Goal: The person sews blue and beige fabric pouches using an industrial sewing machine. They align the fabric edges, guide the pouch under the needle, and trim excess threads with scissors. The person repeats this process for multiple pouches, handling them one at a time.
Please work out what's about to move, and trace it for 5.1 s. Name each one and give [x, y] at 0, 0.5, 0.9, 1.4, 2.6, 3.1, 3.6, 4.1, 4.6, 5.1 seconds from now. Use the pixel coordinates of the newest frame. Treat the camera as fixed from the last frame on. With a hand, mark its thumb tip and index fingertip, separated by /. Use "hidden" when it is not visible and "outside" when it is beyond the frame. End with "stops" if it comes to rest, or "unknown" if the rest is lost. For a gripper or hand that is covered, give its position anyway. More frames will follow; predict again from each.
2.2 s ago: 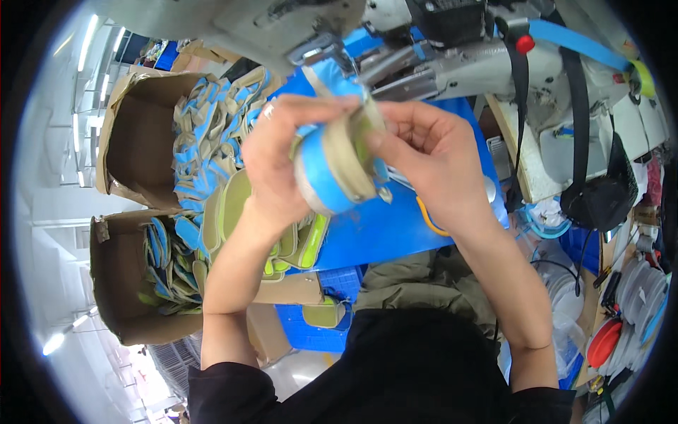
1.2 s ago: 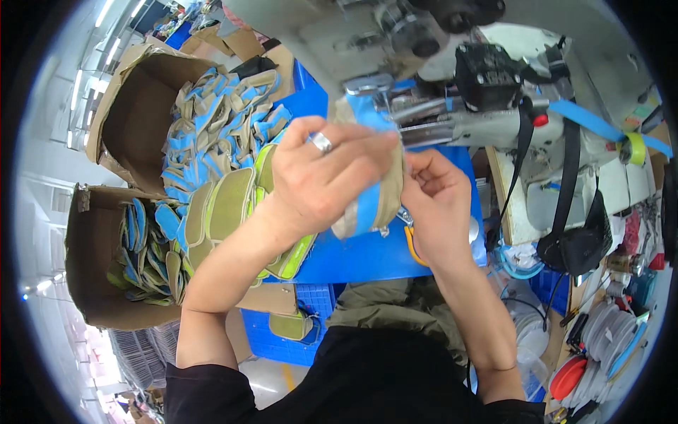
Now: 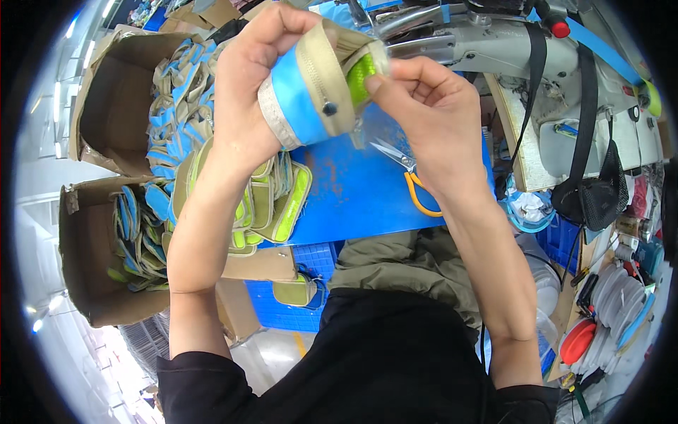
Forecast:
blue and beige fabric pouch with green mesh panel: [316, 83] [355, 95] [347, 90] [340, 74] [343, 88] [359, 113] [364, 107] [367, 98] [370, 91] [359, 81]
left hand: [330, 45]/[324, 35] [357, 95]/[358, 75] [310, 72]/[303, 46] [351, 65]/[357, 56] [366, 72]/[358, 47] [383, 67]/[357, 34] [386, 51]/[356, 25] [349, 18]/[369, 18] [338, 14]/[353, 16] [382, 120]/[373, 115]
right hand: [370, 83]/[371, 75] [376, 93]/[377, 83] [371, 81]/[377, 64] [368, 93]/[382, 79] [371, 100]/[380, 71] [385, 99]/[380, 71] [396, 103]/[386, 76] [404, 109]/[425, 74] [437, 102]/[444, 96] [425, 121]/[421, 103]

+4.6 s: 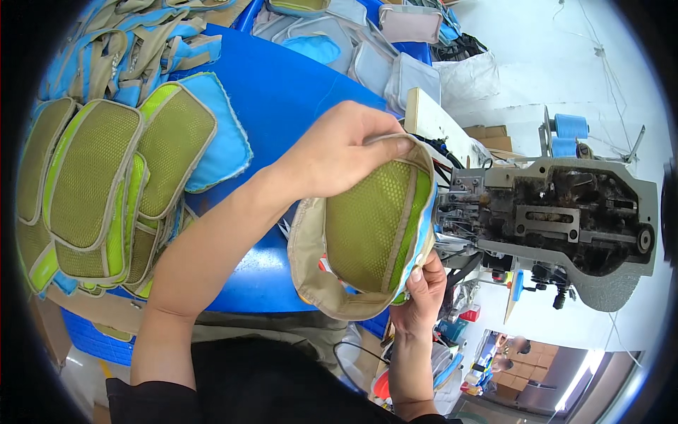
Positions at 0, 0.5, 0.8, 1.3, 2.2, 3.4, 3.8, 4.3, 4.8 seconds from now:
blue and beige fabric pouch with green mesh panel: [363, 226] [384, 234] [390, 274] [387, 268] [389, 256] [395, 237] [396, 229] [402, 230] [404, 232]
left hand: [405, 149]/[403, 155] [391, 281]/[382, 271] [404, 270]/[406, 240] [414, 271]/[396, 258] [418, 239]/[401, 230] [418, 255]/[409, 238] [421, 240]/[413, 223] [410, 256]/[402, 234] [411, 254]/[409, 231]
right hand: [415, 272]/[410, 260] [406, 285]/[400, 264] [393, 299]/[393, 270] [386, 289]/[384, 261] [387, 291]/[391, 272] [387, 277]/[396, 261] [391, 267]/[397, 253] [390, 257]/[405, 243] [389, 256]/[407, 246]

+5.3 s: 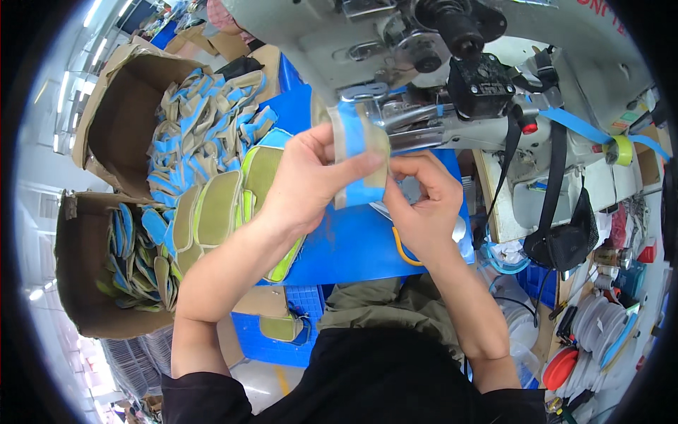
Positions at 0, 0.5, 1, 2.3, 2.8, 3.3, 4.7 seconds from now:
blue and beige fabric pouch with green mesh panel: [357, 152] [348, 137] [355, 140] [354, 152] [359, 159] [362, 159] [360, 151]
left hand: [377, 160]/[375, 139] [364, 150]/[365, 134] [373, 147]/[371, 129] [364, 141]/[360, 119] [367, 129]/[363, 109] [382, 133]/[365, 107] [377, 134]/[375, 126]
right hand: [384, 176]/[387, 167] [373, 168]/[383, 151] [377, 164]/[384, 151] [376, 171]/[376, 147] [383, 166]/[381, 142] [390, 167]/[388, 143] [379, 170]/[380, 150]

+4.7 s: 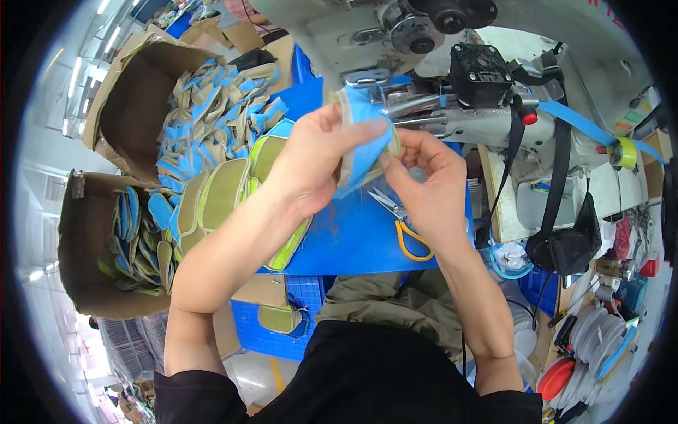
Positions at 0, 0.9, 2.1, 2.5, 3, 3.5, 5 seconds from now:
blue and beige fabric pouch with green mesh panel: [364, 140] [361, 143] [360, 133] [365, 147] [374, 167] [362, 166] [365, 167]
left hand: [382, 123]/[380, 116] [377, 143]/[378, 130] [378, 141]/[373, 119] [386, 135]/[377, 113] [390, 125]/[376, 104] [364, 126]/[364, 113] [360, 127]/[373, 123]
right hand: [382, 160]/[385, 141] [386, 157]/[390, 138] [367, 166]/[381, 148] [377, 161]/[388, 145] [388, 155]/[389, 139] [372, 180]/[386, 152] [374, 171]/[389, 142]

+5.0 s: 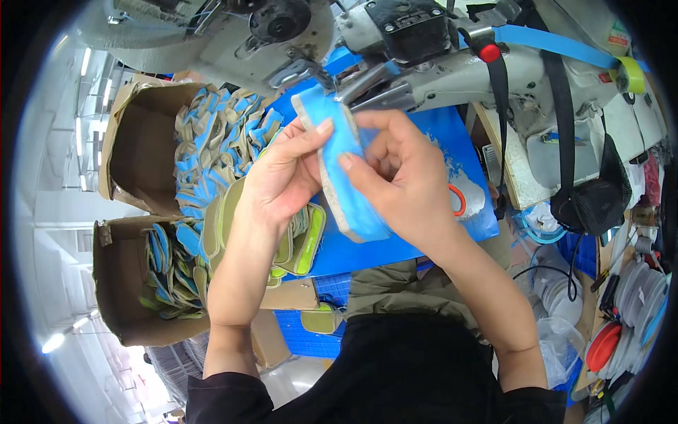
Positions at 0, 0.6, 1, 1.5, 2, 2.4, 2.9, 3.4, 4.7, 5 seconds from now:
blue and beige fabric pouch with green mesh panel: [339, 161] [346, 162] [350, 162] [352, 153] [349, 155] [347, 153] [339, 143] [330, 130] [313, 169] [312, 182]
scissors with orange and red handles: [443, 200] [443, 200] [443, 200] [443, 200] [443, 200] [443, 200] [443, 200] [443, 200] [443, 200] [425, 197]
left hand: [322, 122]/[336, 114] [346, 123]/[340, 107] [359, 120]/[344, 100] [358, 115]/[340, 96] [358, 126]/[341, 99] [356, 128]/[350, 113] [358, 122]/[352, 108] [357, 116]/[346, 98] [294, 169]/[301, 164] [303, 180]/[310, 174]
right hand: [348, 163]/[358, 128] [354, 164]/[350, 133] [360, 158]/[355, 130] [375, 134]/[371, 120] [449, 94]/[446, 107] [356, 158]/[353, 127] [361, 148]/[354, 123] [359, 139]/[353, 121] unknown

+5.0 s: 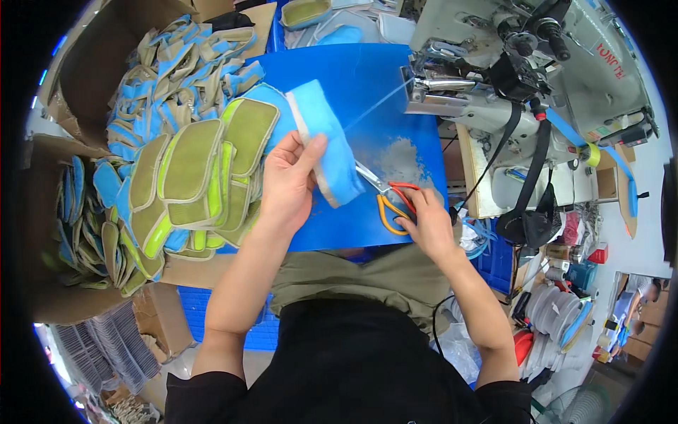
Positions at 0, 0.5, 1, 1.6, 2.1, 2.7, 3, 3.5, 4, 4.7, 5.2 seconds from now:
blue and beige fabric pouch with green mesh panel: [326, 143] [330, 158] [329, 198] [341, 206] [342, 207] [337, 215] [335, 212] [341, 207] [343, 213] [337, 22] [337, 22]
scissors with orange and red handles: [387, 193] [397, 193] [410, 189] [396, 186] stops
left hand: [320, 138]/[323, 135] [329, 138]/[336, 132] [342, 246]/[347, 234] [346, 237]/[356, 212] [346, 238]/[355, 217] [331, 241]/[339, 237] [330, 239]/[337, 233] [259, 225]/[259, 213] [302, 252]/[293, 251] [241, 113]/[239, 106] [253, 57]/[244, 59]
right hand: [403, 217]/[411, 188] [382, 222]/[399, 183] [411, 213]/[422, 188] [387, 223]/[379, 219] [387, 225]/[385, 223] [387, 220]/[380, 207] [385, 219]/[379, 206] [369, 244]/[353, 230] [371, 238]/[371, 231] [415, 229]/[418, 208] [417, 230]/[421, 213]

